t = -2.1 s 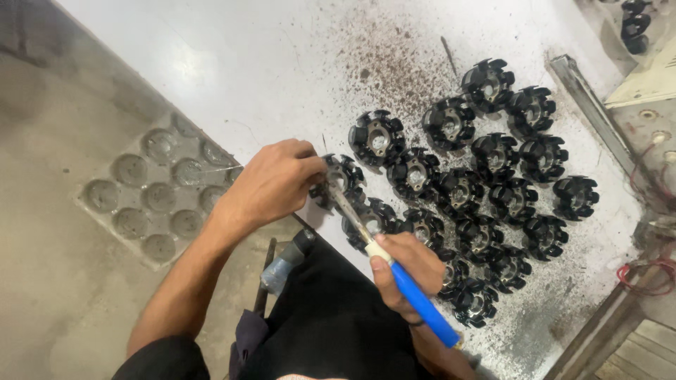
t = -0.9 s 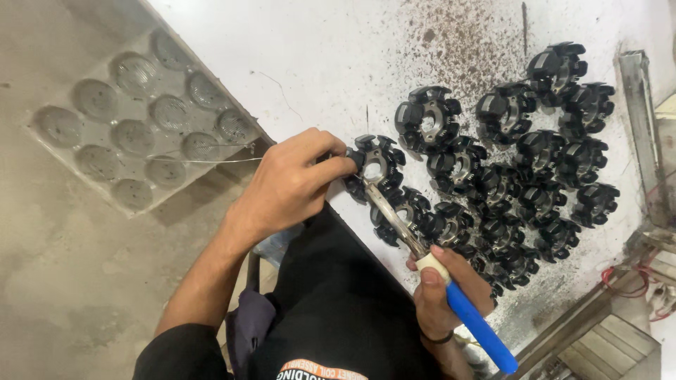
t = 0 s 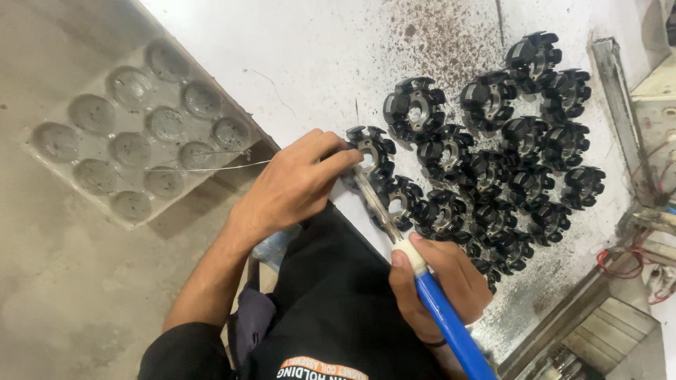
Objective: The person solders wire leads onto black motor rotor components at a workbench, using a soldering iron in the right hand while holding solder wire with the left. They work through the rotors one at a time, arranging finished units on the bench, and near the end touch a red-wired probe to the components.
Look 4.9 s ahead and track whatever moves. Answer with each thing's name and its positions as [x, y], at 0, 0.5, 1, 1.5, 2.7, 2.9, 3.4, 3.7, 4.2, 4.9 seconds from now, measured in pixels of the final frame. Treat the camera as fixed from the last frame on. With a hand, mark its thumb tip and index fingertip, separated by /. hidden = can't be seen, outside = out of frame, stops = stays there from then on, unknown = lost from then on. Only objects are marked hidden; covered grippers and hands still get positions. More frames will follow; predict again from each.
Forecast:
blue-handled soldering iron: [416, 266] [458, 274] [478, 308] [493, 333] hidden hidden outside outside [476, 373] [466, 372]
thin solder wire: [245, 166] [230, 168] [214, 171] [284, 203] outside [322, 112] [474, 292] hidden hidden hidden
black motor rotor: hidden hidden hidden hidden outside [495, 231] [517, 302] stops
left hand: [326, 176]/[357, 155] [294, 162]/[306, 151] [307, 122]/[317, 105] [304, 137]/[307, 130] outside [437, 265]/[446, 227] [482, 301]/[503, 296] [483, 285]/[510, 290] [488, 288]/[505, 291] [487, 292]/[503, 291]
right hand: [402, 253]/[419, 242] [453, 274]/[463, 255] unknown

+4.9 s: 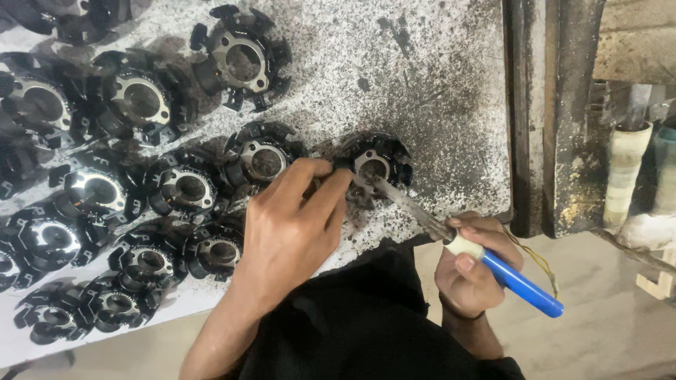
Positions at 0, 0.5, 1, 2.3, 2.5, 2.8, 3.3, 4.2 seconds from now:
blue-handled soldering iron: [467, 250] [456, 255] [461, 249] [473, 290] [470, 300] [459, 304] [460, 303] outside
left hand: [338, 193]/[346, 174] [331, 193]/[347, 171] [337, 191]/[348, 170] [332, 205]/[341, 184] [340, 204]/[351, 186] [345, 208]/[353, 186] [342, 203]/[350, 183] [354, 275]/[365, 266]
right hand: [466, 262]/[466, 233] [450, 266]/[459, 242] [458, 260]/[465, 235] [482, 286]/[490, 256] [478, 296]/[491, 267] [463, 297]/[485, 265] [459, 298]/[480, 265] outside

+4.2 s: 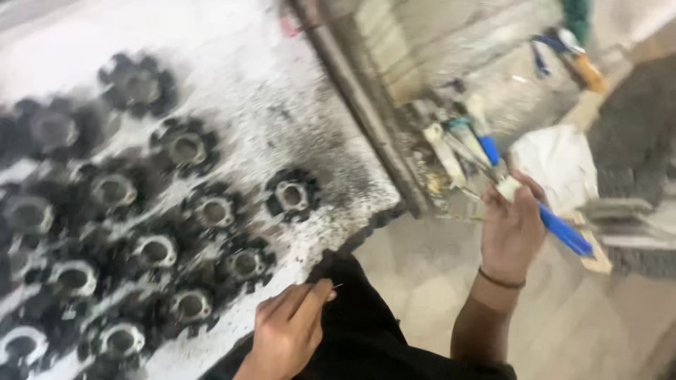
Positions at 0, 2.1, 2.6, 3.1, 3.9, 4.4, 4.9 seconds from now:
blue-handled soldering iron: [523, 201] hidden hidden [499, 106] stops
thin solder wire: [336, 286] outside hidden hidden [273, 319] [276, 305] [288, 307]
red-wired test probe: hidden outside outside [490, 155] [369, 200] [363, 193] [343, 240]
left hand: [313, 301]/[317, 286] outside [288, 301]/[290, 296] [407, 276]/[416, 275] [397, 328]/[410, 322] [390, 318]/[396, 308] [393, 330]/[397, 323]
right hand: [527, 193]/[519, 180] [295, 11]/[295, 2] [406, 98]/[402, 84] [552, 63]/[540, 67] [319, 168]/[320, 161] [318, 172]/[317, 164] [278, 241]/[276, 230]

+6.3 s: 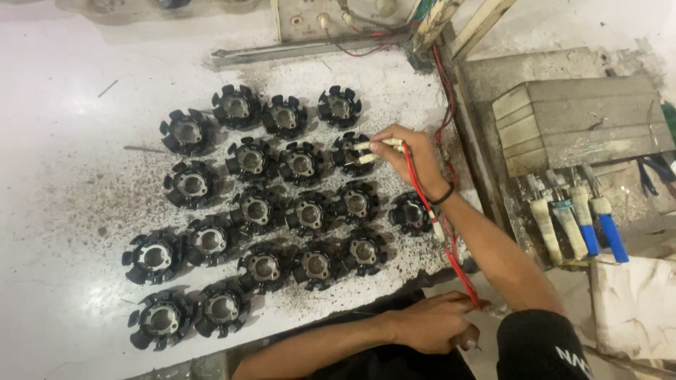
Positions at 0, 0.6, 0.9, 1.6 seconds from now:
red-wired test probe: [416, 182] [396, 143] [395, 143] [370, 176]
left hand: [456, 345]/[471, 345] [460, 306]/[464, 311] [463, 307]/[464, 311] [471, 312]/[470, 317]
right hand: [374, 147]/[376, 141] [353, 93]/[355, 90] [351, 100]/[353, 95] [322, 137]/[323, 132]

